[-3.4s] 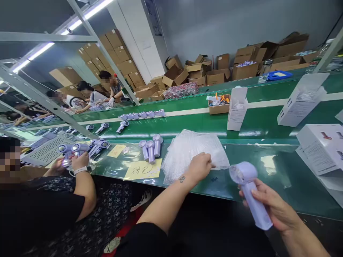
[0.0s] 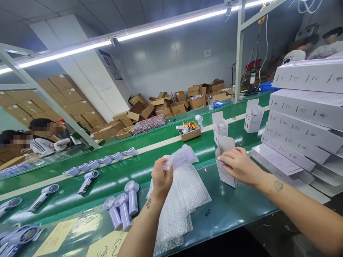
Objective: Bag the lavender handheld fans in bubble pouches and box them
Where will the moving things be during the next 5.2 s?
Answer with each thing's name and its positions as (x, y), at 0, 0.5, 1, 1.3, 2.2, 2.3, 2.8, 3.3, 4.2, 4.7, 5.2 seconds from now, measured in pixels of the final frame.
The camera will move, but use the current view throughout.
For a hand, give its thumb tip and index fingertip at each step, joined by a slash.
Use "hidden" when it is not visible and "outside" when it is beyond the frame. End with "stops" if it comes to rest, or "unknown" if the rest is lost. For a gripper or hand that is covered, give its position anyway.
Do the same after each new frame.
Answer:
white product box: (227, 163) (230, 166) (226, 167) (222, 170) (213, 137) (206, 133) stops
lavender handheld fan: (180, 157) (226, 139) (223, 136) (236, 147) hidden hidden hidden hidden hidden hidden hidden
lavender handheld fan: hidden hidden hidden hidden hidden (133, 196) (139, 187) (227, 179) (237, 200) (239, 168) (230, 153)
clear bubble pouch: (181, 157) (226, 139) (223, 136) (236, 146) (212, 134) (203, 130) hidden hidden hidden hidden hidden
clear bubble pouch: hidden hidden hidden hidden (193, 186) (193, 186) (193, 186) (198, 184) (204, 173) (215, 160) (227, 152)
left hand: (169, 164)/(166, 160) (205, 134)/(205, 132) (206, 125)/(207, 125) (228, 137)/(230, 136) (148, 174)/(151, 177) (132, 189)/(133, 195) (144, 189)/(142, 201) (200, 205)/(199, 205) (217, 194)/(223, 193) (220, 158)/(219, 162) (214, 146)/(209, 142)
right hand: (225, 161)/(220, 161) (234, 161)/(234, 146) (233, 159)/(234, 146) (230, 166)/(234, 149) (213, 145)/(215, 131) (208, 139)/(210, 126) (194, 147)/(196, 147) (224, 172)/(221, 168) (227, 187)/(224, 180) (228, 160)/(233, 162) (234, 139)/(237, 143)

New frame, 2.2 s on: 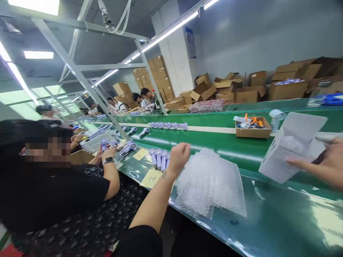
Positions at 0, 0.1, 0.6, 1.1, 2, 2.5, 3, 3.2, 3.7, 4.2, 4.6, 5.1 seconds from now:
white product box: (289, 148) (279, 138) stops
white product box: hidden hidden hidden outside outside outside outside outside outside (272, 191) (279, 193) (279, 166)
lavender handheld fan: hidden (176, 157) (181, 154) (287, 215) (291, 250) (328, 219) (325, 191) (292, 192) (267, 187) (273, 159) (290, 184) hidden
clear bubble pouch: (294, 145) (277, 132) hidden hidden hidden hidden hidden hidden hidden hidden hidden hidden
clear bubble pouch: (229, 186) (229, 186) (229, 186) (234, 187) (250, 183) (278, 180) (316, 184) (286, 193) (260, 179) (268, 155) (288, 181) hidden
left hand: (191, 149)/(192, 152) (177, 152)/(176, 157) (184, 158)/(180, 165) (228, 206)/(227, 205) (258, 216)/(270, 223) (292, 184)/(285, 186) (290, 163)/(282, 153) (294, 209)/(282, 174) (255, 159)/(248, 160) (271, 142)/(264, 139) (301, 200)/(298, 178) (189, 151)/(191, 153)
right hand: (287, 160)/(305, 142) (280, 148)/(297, 131) (251, 148)/(252, 150) (285, 203)/(283, 196) (281, 223)/(279, 210) (308, 195)/(317, 204) outside outside/(335, 195) outside (277, 205)/(288, 190) (274, 202)/(293, 192) unknown

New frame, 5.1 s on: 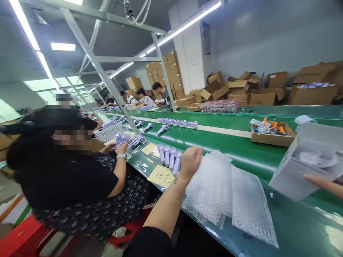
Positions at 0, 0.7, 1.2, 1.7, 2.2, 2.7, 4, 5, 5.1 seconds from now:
white product box: (310, 182) (311, 149) stops
lavender handheld fan: (177, 161) (217, 163) outside outside outside outside outside (332, 207) (336, 207)
clear bubble pouch: (252, 206) (252, 206) (252, 206) (253, 196) (275, 204) (293, 205) (311, 218) (326, 204) (330, 204)
left hand: (203, 152)/(204, 154) (215, 169)/(211, 171) (247, 232)/(246, 228) (260, 236)/(254, 228) (265, 225)/(271, 229) (287, 218)/(291, 224) (297, 255)/(300, 252) (305, 169)/(304, 169) (304, 165)/(301, 165)

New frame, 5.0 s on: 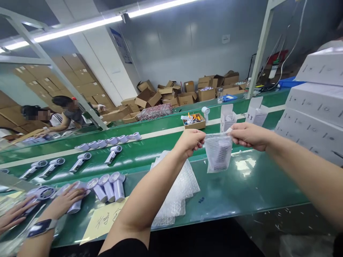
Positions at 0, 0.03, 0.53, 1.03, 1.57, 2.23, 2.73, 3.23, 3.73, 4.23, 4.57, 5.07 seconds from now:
white product box: (320, 69) (320, 69) outside (273, 94) (212, 164) (210, 160) (216, 141) (222, 125) stops
lavender handheld fan: (220, 152) (220, 151) (212, 158) (192, 144) (206, 141) (217, 154) hidden hidden hidden hidden hidden hidden
lavender handheld fan: hidden hidden hidden hidden (125, 188) (125, 188) (132, 175) (138, 165) (226, 185) (227, 197) (235, 202) (236, 196)
clear bubble pouch: (218, 152) (219, 151) (207, 155) (189, 143) (203, 140) (215, 153) hidden hidden hidden hidden hidden hidden
clear bubble pouch: hidden hidden hidden hidden hidden hidden hidden hidden (185, 172) (197, 169) (211, 162) (207, 161)
left hand: (206, 139)/(205, 138) (204, 137)/(203, 137) (208, 136)/(205, 133) (176, 124)/(175, 126) (198, 129)/(193, 127) (225, 158)/(217, 151) (125, 172)/(128, 177) (141, 172)/(142, 182) (185, 192)/(186, 194) (200, 176)/(199, 178) (212, 186)/(216, 189) (210, 194)/(215, 195)
right hand: (229, 137)/(234, 138) (229, 136)/(234, 136) outside (262, 126)/(268, 120) (219, 165)/(219, 156) (218, 168)/(220, 150) unknown

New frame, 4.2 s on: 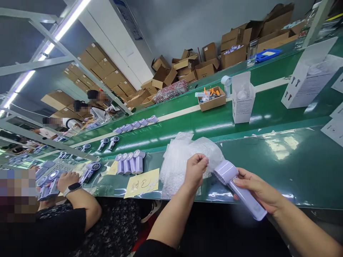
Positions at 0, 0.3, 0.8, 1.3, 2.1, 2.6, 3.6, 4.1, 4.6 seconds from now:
white product box: hidden hidden hidden hidden hidden hidden (228, 147) (234, 121) (240, 100)
lavender handheld fan: (240, 189) (248, 196) (252, 191) (249, 185) (235, 143) (205, 156) (238, 146) hidden hidden
lavender handheld fan: (139, 161) (139, 161) (139, 161) (139, 161) (139, 161) (139, 161) (139, 161) (145, 157) (151, 152)
clear bubble pouch: (207, 154) (224, 147) (219, 145) (221, 152) (234, 145) (205, 146) (233, 140) hidden hidden
left hand: (210, 161)/(209, 163) (222, 173)/(227, 177) (220, 180)/(227, 182) (236, 177)/(236, 177) (232, 151)/(225, 122) (196, 130)/(194, 129) (246, 149)/(235, 133) (143, 153)/(145, 155) (150, 154)/(153, 161)
right hand: (233, 179)/(228, 171) (236, 181)/(233, 166) (243, 178)/(240, 164) (241, 171)/(244, 167) (230, 119)/(240, 124) unknown

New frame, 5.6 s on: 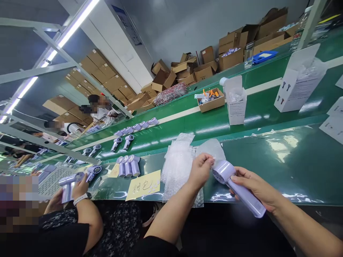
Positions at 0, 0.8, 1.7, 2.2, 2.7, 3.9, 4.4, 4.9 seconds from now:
white product box: hidden hidden hidden outside (238, 149) (228, 104) stops
lavender handheld fan: (240, 188) (251, 164) (231, 137) (200, 148) (216, 137) hidden hidden hidden
lavender handheld fan: hidden hidden hidden hidden (150, 167) (152, 158) (212, 162) (237, 189)
clear bubble pouch: (211, 152) (230, 134) (243, 141) (208, 134) (219, 126) (214, 106) hidden hidden
clear bubble pouch: hidden hidden hidden hidden hidden (196, 180) (195, 177) (216, 155)
left hand: (212, 160)/(213, 163) (244, 160)/(248, 163) (242, 141)/(234, 122) (194, 119)/(193, 121) (207, 116)/(208, 119) (157, 161)/(157, 170) (191, 198)/(195, 189) (212, 163)/(215, 161)
right hand: (231, 176)/(227, 169) (248, 155)/(250, 153) (253, 118)/(255, 114) outside (247, 164)/(246, 147) (216, 117)/(217, 106) (217, 153)/(215, 152) (233, 180)/(226, 169)

